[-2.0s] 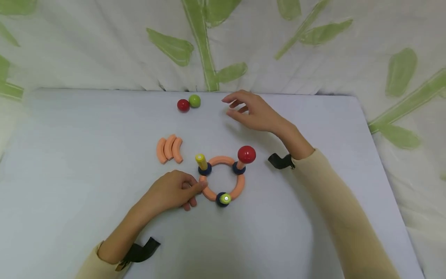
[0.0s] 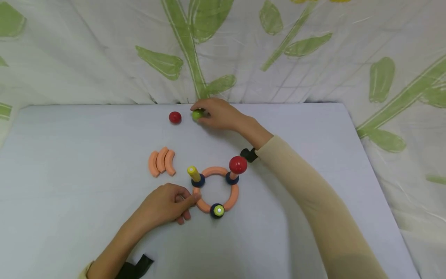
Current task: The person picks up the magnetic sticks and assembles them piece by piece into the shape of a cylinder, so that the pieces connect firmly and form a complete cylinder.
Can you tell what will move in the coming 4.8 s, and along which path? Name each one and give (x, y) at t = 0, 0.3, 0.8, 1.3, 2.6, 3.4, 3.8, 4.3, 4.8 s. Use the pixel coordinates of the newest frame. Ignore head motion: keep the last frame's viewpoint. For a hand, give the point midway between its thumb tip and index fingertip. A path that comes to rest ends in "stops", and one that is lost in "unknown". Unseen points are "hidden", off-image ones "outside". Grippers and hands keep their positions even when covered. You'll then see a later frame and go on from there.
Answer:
green magnetic ball: (197, 115) (204, 117) (230, 119) (256, 139) (235, 198) (220, 209) stops
right hand: (191, 116) (199, 117) (225, 120) (252, 141) (230, 203) (217, 213) (216, 216) (214, 219) (215, 219)

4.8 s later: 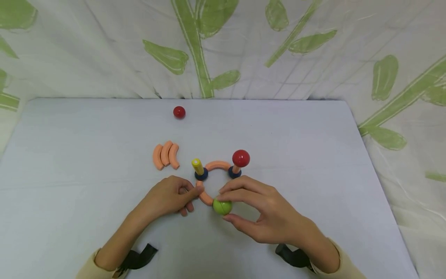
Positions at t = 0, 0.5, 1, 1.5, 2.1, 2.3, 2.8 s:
right hand: (219, 210) (218, 210) (217, 212) (244, 183) (248, 129) (238, 123) unknown

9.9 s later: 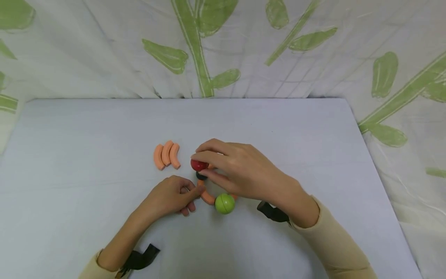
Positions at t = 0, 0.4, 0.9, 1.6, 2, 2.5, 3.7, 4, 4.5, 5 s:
curved orange magnetic stick: (174, 156) (174, 156) (174, 156) (174, 156) (173, 156) (175, 158) (183, 161) (182, 162) (176, 165) (183, 192)
left hand: (198, 196) (194, 196) (184, 186) (174, 160) (175, 158) (176, 160) (183, 161) (182, 161) (179, 164) (181, 188)
right hand: (196, 168) (197, 168) (195, 167) (196, 166) (197, 165) (211, 155) (246, 161) (237, 174) stops

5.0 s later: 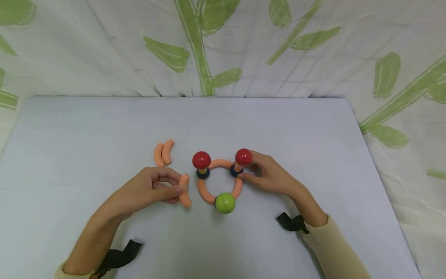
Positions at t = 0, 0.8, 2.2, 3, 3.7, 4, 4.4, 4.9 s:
curved orange magnetic stick: (183, 191) (195, 193) (201, 191) (201, 192) (205, 194) stops
left hand: (181, 187) (191, 189) (197, 190) (199, 191) (179, 188) (176, 184) (176, 180) (174, 175)

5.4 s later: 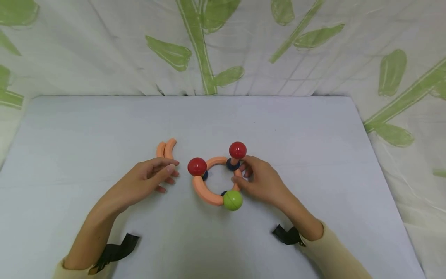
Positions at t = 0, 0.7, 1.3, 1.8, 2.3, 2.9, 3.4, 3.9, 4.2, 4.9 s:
curved orange magnetic stick: (169, 149) (169, 149) (170, 150) (173, 148) (175, 148) (180, 147) (183, 146) (183, 141) (194, 137) (211, 145)
left hand: (173, 168) (166, 140) (167, 145) (171, 151) (176, 148) (184, 145) (184, 144) (183, 138) (194, 133) (213, 142)

